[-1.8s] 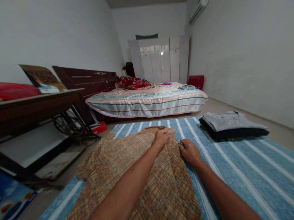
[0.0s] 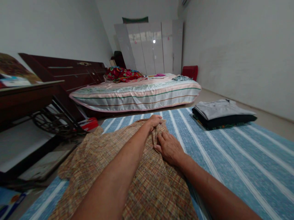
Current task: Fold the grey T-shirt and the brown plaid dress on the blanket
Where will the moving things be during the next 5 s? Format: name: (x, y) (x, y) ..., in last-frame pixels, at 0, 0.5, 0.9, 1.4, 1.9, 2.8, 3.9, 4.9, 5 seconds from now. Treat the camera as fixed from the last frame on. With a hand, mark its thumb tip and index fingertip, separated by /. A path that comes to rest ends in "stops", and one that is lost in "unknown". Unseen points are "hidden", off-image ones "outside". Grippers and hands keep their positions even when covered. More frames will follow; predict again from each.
brown plaid dress: (139, 173) (139, 173) (138, 174) (141, 176) (141, 178) (141, 178) (139, 183) stops
left hand: (162, 123)/(163, 120) (162, 121)/(162, 117) (161, 122)/(161, 117) (160, 131)/(154, 131) (159, 141)/(154, 138) (152, 139)/(147, 137) (147, 163)/(136, 164) (157, 167)/(153, 161) (158, 167)/(154, 160)
right hand: (155, 146)/(158, 139) (155, 147)/(158, 139) (155, 146)/(159, 139) (158, 143)/(160, 142) (163, 137)/(161, 136) (159, 145)/(161, 140) (150, 158)/(150, 151) (159, 145)/(156, 145) (159, 145)/(156, 144)

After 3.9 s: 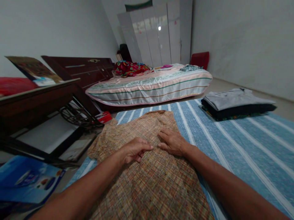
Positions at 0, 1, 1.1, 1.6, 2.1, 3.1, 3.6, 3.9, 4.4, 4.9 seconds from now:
brown plaid dress: (151, 164) (152, 165) (151, 165) (151, 165) (151, 166) (139, 189) (137, 192) (134, 189) (136, 178) (140, 176)
left hand: (157, 148)/(147, 149) (165, 152)/(162, 146) (167, 152)/(163, 146) (161, 152)/(159, 145) (163, 153)/(159, 149) (149, 164)/(145, 166) (145, 163)/(143, 162) (148, 156)/(149, 149) (159, 148)/(155, 141) (166, 132)/(164, 127)
right hand: (159, 145)/(158, 138) (167, 134)/(164, 133) (167, 134)/(164, 133) (168, 130)/(166, 135) (165, 136)/(167, 133) outside outside outside (155, 217)/(160, 177) (157, 219)/(160, 177)

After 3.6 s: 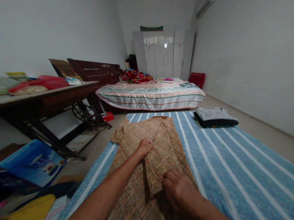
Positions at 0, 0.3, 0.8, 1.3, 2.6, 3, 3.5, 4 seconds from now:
left hand: (153, 148)/(152, 147) (156, 143)/(156, 140) (163, 140)/(160, 136) (167, 131)/(165, 128) (150, 150)/(148, 151) (161, 145)/(159, 138) (168, 145)/(165, 138) (173, 148)/(169, 140)
right hand: (167, 191)/(165, 190) (161, 198)/(161, 189) (160, 175)/(162, 157) (161, 177)/(162, 158) (161, 175)/(162, 157) (157, 193)/(153, 170) (158, 199)/(150, 183) (158, 203)/(149, 185)

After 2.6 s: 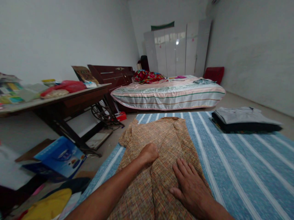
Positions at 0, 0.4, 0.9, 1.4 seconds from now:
left hand: (159, 156)/(157, 157) (171, 150)/(169, 142) (180, 152)/(176, 141) (186, 156)/(181, 144)
right hand: (171, 190)/(173, 166) (165, 215)/(161, 182) outside/(157, 198) outside/(156, 201)

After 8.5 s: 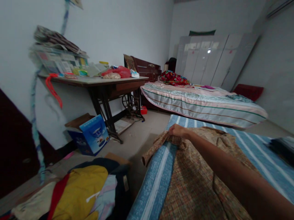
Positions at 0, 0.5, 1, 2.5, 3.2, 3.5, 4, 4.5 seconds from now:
brown plaid dress: (202, 171) (225, 190) outside outside outside outside outside outside

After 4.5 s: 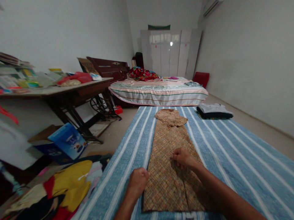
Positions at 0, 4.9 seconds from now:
brown plaid dress: (171, 156) (169, 137)
right hand: (173, 158)/(174, 161) (176, 116)/(178, 116)

